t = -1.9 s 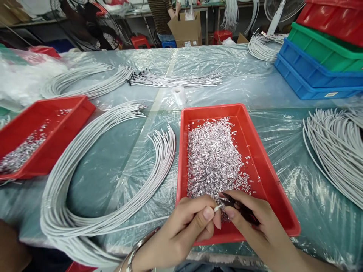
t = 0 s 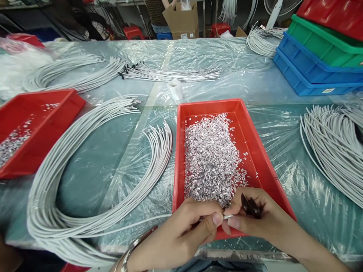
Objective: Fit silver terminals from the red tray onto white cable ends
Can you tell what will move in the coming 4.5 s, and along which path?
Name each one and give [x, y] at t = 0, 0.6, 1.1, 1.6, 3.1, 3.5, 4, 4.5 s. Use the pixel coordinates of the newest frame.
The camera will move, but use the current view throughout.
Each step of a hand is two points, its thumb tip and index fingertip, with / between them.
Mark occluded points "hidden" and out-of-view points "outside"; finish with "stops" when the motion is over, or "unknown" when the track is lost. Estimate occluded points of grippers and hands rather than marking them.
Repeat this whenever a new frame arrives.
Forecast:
white cable: [139, 223] [139, 223] [140, 225] [143, 224] [149, 222] [147, 220] stops
left hand: [224, 214]/[214, 243] [226, 221]/[225, 254] [221, 209]/[216, 224] [219, 206]/[218, 220] [221, 206]/[217, 217] [220, 204]/[217, 220] [222, 203]/[218, 221] [222, 201]/[216, 222]
right hand: [226, 221]/[231, 223] [229, 235]/[234, 229] [227, 213]/[227, 218] [229, 207]/[228, 211] [226, 206]/[224, 208] [225, 204]/[226, 210] [225, 207]/[227, 211] [227, 206]/[227, 213]

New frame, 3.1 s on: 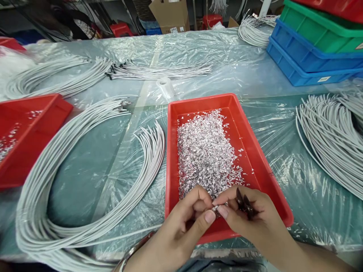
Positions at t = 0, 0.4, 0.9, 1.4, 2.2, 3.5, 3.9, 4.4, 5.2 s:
small dark snips: [245, 205] [242, 201] [242, 203] [244, 208] [246, 212] [256, 188] hidden hidden [241, 192]
white cable: [133, 233] [132, 231] [132, 230] [130, 231] [126, 232] [116, 265] outside hidden hidden
left hand: [212, 209]/[209, 220] [211, 207]/[209, 223] [213, 205]/[210, 225] [213, 203]/[208, 225] [214, 210]/[206, 232] outside [211, 264]/[213, 249] [108, 256]/[117, 241] [135, 236]/[125, 241]
right hand: [218, 208]/[216, 211] [217, 206]/[218, 212] [218, 209]/[220, 214] [220, 208]/[219, 216] [218, 214]/[214, 219] [232, 180]/[243, 193] unknown

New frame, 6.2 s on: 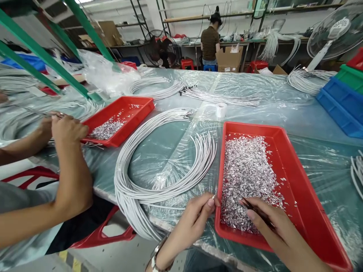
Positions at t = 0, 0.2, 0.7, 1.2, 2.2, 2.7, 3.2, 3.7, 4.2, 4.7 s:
small dark snips: [258, 212] [236, 207] [220, 206] [220, 213] [220, 212] [237, 216] [238, 226] [236, 219] [236, 206] [231, 209]
white cable: [167, 206] [165, 204] [165, 201] [166, 200] [166, 198] [165, 199] [168, 202] [166, 202] [169, 202] [169, 200]
left hand: [214, 199]/[219, 210] [212, 203]/[217, 210] [209, 206]/[214, 209] [208, 208]/[213, 215] [209, 211]/[215, 211] [211, 209]/[217, 209] [217, 213]/[222, 213] [215, 214]/[223, 211] [215, 220]/[221, 215] [213, 228]/[217, 220]
right hand: [247, 211]/[241, 200] [228, 208]/[222, 202] [210, 208]/[210, 199] [210, 215]/[210, 204] [211, 214]/[210, 203] [223, 221]/[223, 205] [236, 223]/[222, 211] [228, 222]/[223, 218] [222, 213]/[228, 222] [216, 216]/[226, 227]

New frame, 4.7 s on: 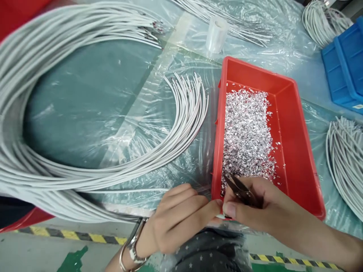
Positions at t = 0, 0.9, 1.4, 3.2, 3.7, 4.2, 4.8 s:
small dark snips: [242, 192] [254, 209] [256, 212] hidden hidden [311, 184] [313, 188]
white cable: [133, 191] [123, 197] [126, 195] [133, 225] hidden hidden hidden
left hand: [214, 218]/[220, 206] [210, 197]/[217, 197] [207, 198]/[216, 193] [207, 246]/[209, 253] [168, 207]/[169, 200] [131, 192]/[138, 180] [165, 190]/[157, 193]
right hand: [221, 204]/[235, 216] [224, 199]/[225, 208] [226, 199]/[225, 208] unknown

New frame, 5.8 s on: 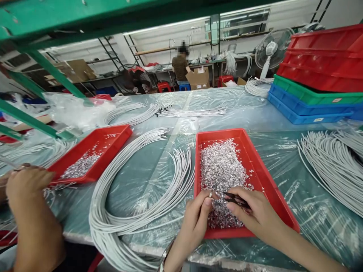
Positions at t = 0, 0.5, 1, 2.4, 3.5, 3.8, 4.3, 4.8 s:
small dark snips: [238, 200] [228, 202] [225, 202] [239, 204] [238, 201] [235, 199] [236, 200] [246, 202]
white cable: [159, 226] [157, 222] [160, 219] [163, 215] [170, 213] [171, 210] [170, 213] [168, 212]
left hand: [210, 197]/[218, 201] [215, 200]/[220, 205] [214, 201]/[219, 198] [214, 205]/[220, 203] [220, 216]/[228, 211] [221, 216]/[227, 214] [220, 215]/[226, 215] [217, 210]/[221, 210]
right hand: [226, 204]/[227, 203] [219, 205]/[219, 203] [215, 204]/[217, 200] [221, 211]/[225, 200] [227, 207]/[234, 215] [225, 206]/[233, 213] [225, 207]/[233, 218] [228, 203]/[227, 205]

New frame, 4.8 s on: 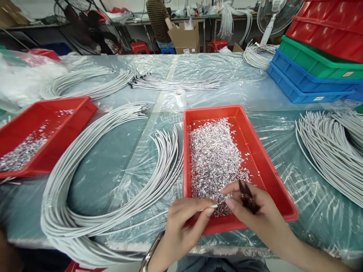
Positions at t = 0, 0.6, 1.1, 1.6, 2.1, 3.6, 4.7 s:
small dark snips: [247, 197] [244, 210] [243, 210] [244, 210] [248, 208] [223, 203] [221, 202]
left hand: [211, 208]/[216, 208] [211, 207]/[215, 212] [211, 205]/[216, 207] [212, 204]/[217, 202] [213, 202]/[217, 197] [207, 202]/[212, 199] [206, 204]/[211, 201]
right hand: [225, 199]/[223, 200] [221, 205]/[223, 214] [222, 204]/[226, 220] [221, 204]/[229, 219] [225, 204]/[228, 215] [218, 207]/[224, 196] [219, 203]/[224, 192]

